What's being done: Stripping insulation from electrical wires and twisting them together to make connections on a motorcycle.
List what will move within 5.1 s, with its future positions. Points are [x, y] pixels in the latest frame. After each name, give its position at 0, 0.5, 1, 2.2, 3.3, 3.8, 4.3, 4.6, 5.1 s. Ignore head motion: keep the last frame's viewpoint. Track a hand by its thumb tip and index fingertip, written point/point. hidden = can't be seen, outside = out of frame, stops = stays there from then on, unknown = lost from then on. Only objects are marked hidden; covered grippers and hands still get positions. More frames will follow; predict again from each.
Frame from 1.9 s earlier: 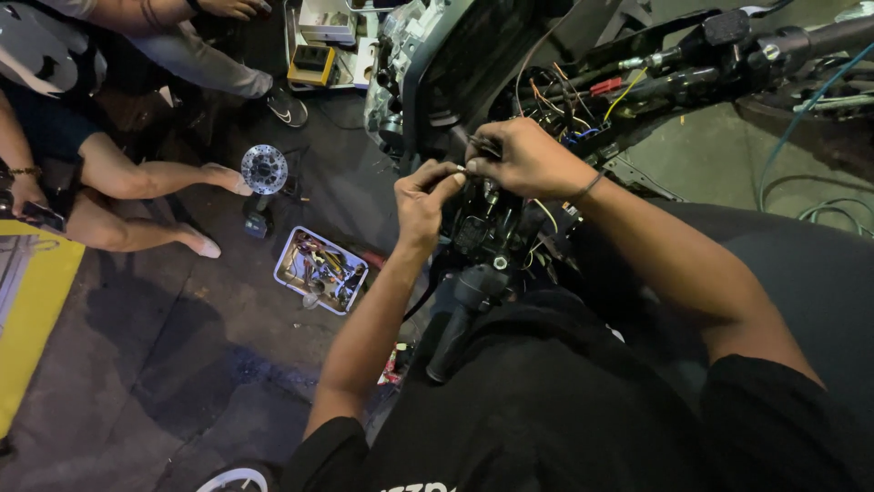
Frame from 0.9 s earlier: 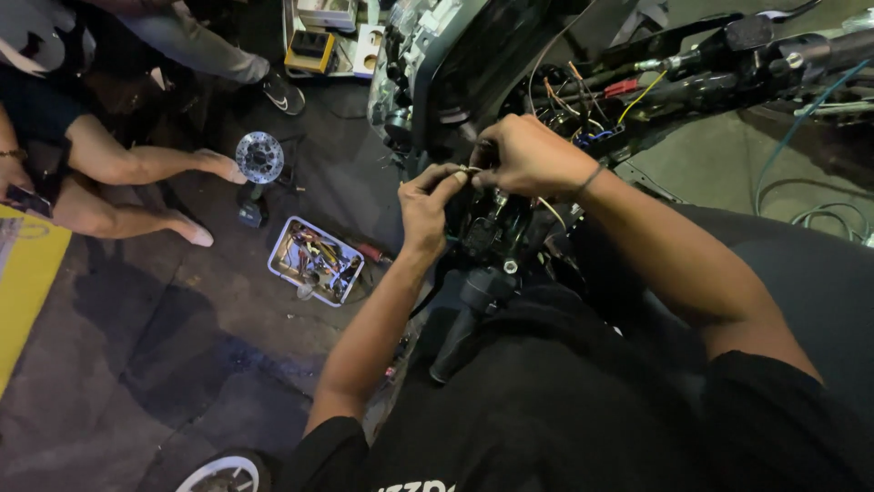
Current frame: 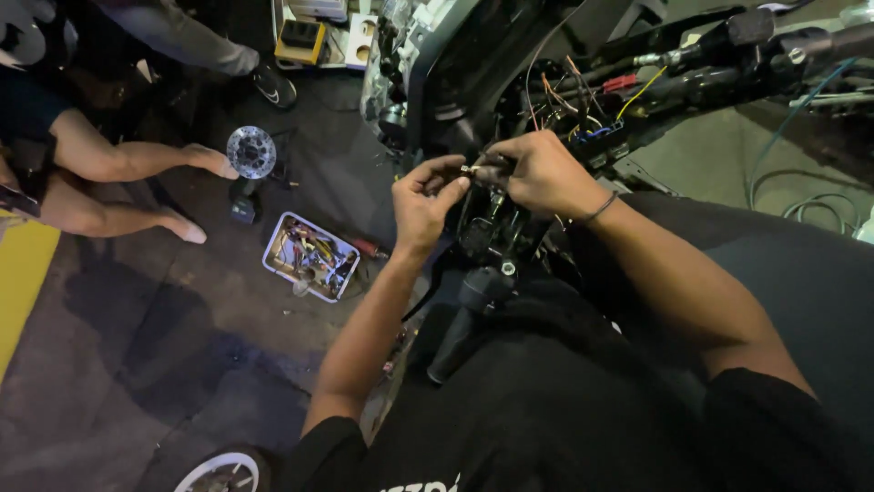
thin pale wire with metal terminal: [481, 169] [475, 175] [531, 185] [548, 193] [550, 194] [534, 153] hidden hidden hidden
small dark pliers: [496, 163] [496, 167] [498, 146] [502, 160] [573, 148] [560, 158] [554, 158] [544, 156] [545, 156]
left hand: [470, 181]/[462, 160] [469, 176]/[468, 174] [473, 174]/[483, 171] [491, 190]/[494, 194] [528, 152]/[527, 146] [528, 149]/[521, 148] [526, 148]/[509, 143] [518, 121]/[499, 135] [508, 141]/[487, 148]
right hand: [480, 176]/[478, 171] [479, 177]/[482, 174] [488, 176]/[498, 188] [506, 194]/[505, 199] [544, 143]/[541, 135] [528, 157]/[529, 143] [525, 153]/[528, 148] [518, 153]/[515, 150] [507, 152]/[516, 148]

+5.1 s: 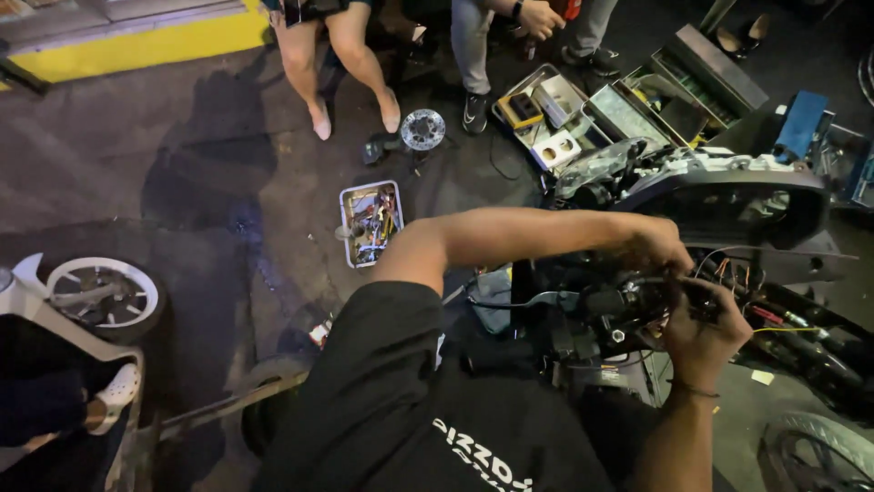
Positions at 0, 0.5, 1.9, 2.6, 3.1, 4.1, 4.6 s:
thin pale wire with metal terminal: hidden hidden [679, 298] hidden hidden [689, 320] [685, 327]
small dark pliers: [702, 303] [720, 310] [755, 329] [715, 305] [717, 316] [731, 306] [729, 310]
left hand: [679, 274]/[665, 264] [685, 281]/[701, 273] [690, 277]/[697, 270] [686, 278]/[691, 276] [689, 286]/[673, 290] [709, 278]/[710, 274] [706, 282]/[707, 280]
right hand: [677, 278]/[687, 281] [699, 291]/[700, 285] [731, 304]/[751, 301] [697, 290]/[700, 280] [688, 298]/[697, 289] [696, 284]/[706, 282] [697, 283]/[704, 280]

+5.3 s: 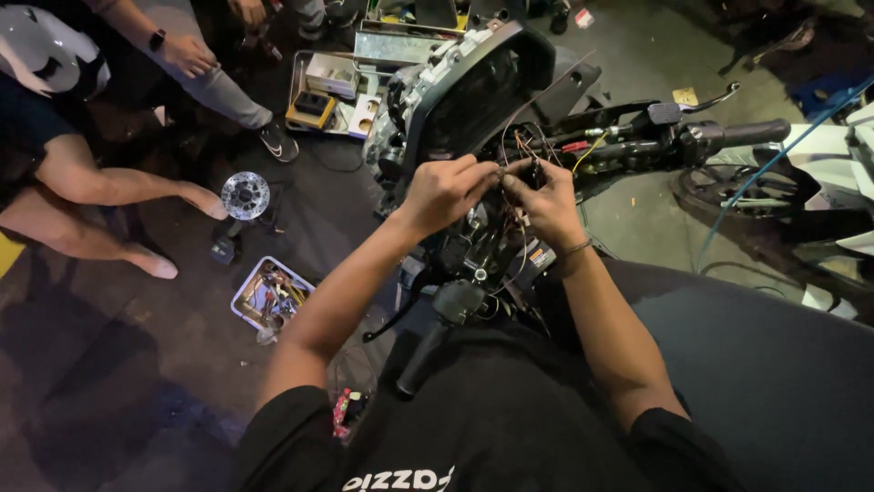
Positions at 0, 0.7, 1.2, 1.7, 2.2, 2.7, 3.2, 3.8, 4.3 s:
thin pale wire with metal terminal: [519, 219] [519, 216] [513, 211] [486, 188] [472, 191] hidden hidden hidden hidden
small dark pliers: [534, 175] [533, 180] [533, 180] [513, 191] [502, 194] [499, 195] [505, 200] [505, 196] [497, 197]
left hand: [494, 173]/[494, 167] [489, 184]/[488, 169] [492, 177]/[500, 179] [475, 188]/[475, 166] [455, 195]/[471, 187] [454, 199]/[467, 189] [475, 195]/[476, 187] [456, 188]/[470, 185] [453, 205]/[468, 201]
right hand: [496, 177]/[499, 170] [497, 181]/[500, 176] [498, 178]/[500, 171] [487, 190]/[489, 182] [478, 197]/[474, 177] [476, 196]/[474, 185] [488, 194]/[485, 192] [486, 196]/[481, 190] [474, 201]/[476, 194]

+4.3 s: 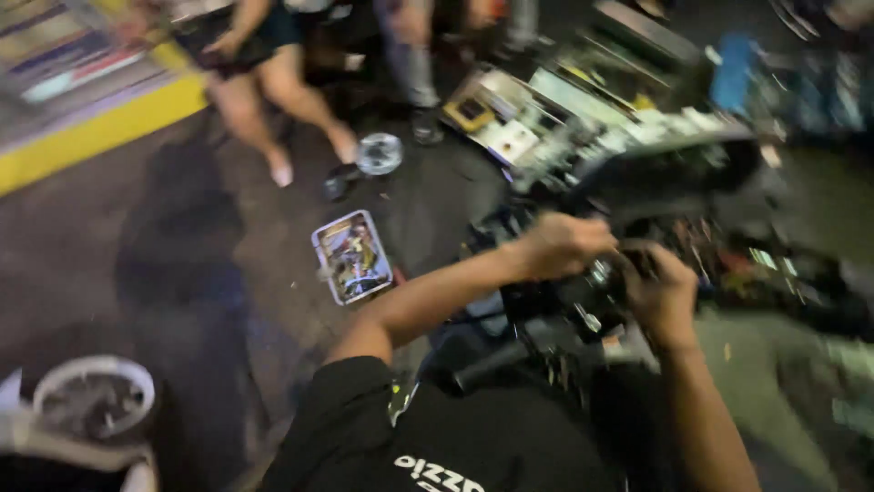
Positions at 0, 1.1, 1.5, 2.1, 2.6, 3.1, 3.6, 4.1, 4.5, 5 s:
thin pale wire with metal terminal: hidden [636, 313] [641, 299] [639, 317] [612, 262] [609, 262] [607, 264] [604, 259] [613, 258] [613, 260]
small dark pliers: [642, 264] [634, 259] [634, 250] [626, 258] [624, 278] [625, 279] [627, 282] [621, 284] [630, 284] [631, 284]
small clear plastic terminal sleeve: hidden hidden hidden hidden hidden hidden hidden [551, 240] [582, 250] [601, 245]
left hand: [589, 250]/[609, 253] [599, 250]/[606, 251] [602, 245]/[608, 247] [596, 241]/[601, 246] [593, 246]/[606, 254] [602, 249]/[610, 254] [600, 262]/[609, 254] [563, 234]/[575, 231] [581, 253]/[592, 242] [599, 248]/[607, 233]
right hand: [616, 256]/[623, 251] [611, 259]/[614, 256] [615, 258]/[616, 261] [604, 263]/[612, 261] [607, 274]/[611, 271] [605, 266]/[607, 264] [602, 267]/[609, 263] [605, 264]/[607, 263] [613, 264]/[615, 262] [613, 264]/[616, 263]

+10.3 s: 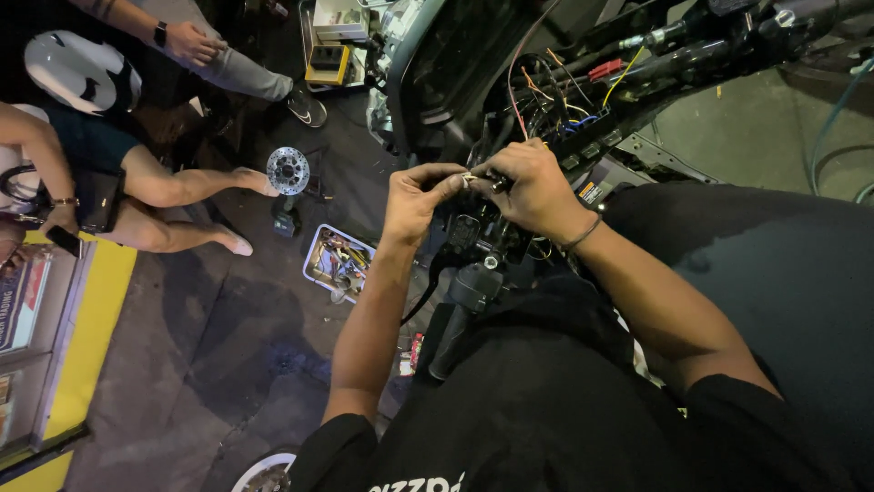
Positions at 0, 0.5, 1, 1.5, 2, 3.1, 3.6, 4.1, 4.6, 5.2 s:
left hand: [469, 177]/[465, 166] [461, 173]/[461, 164] [459, 170]/[458, 163] [455, 165]/[459, 162] [456, 169]/[459, 164] [475, 194]/[463, 161] [466, 173]/[467, 156] stops

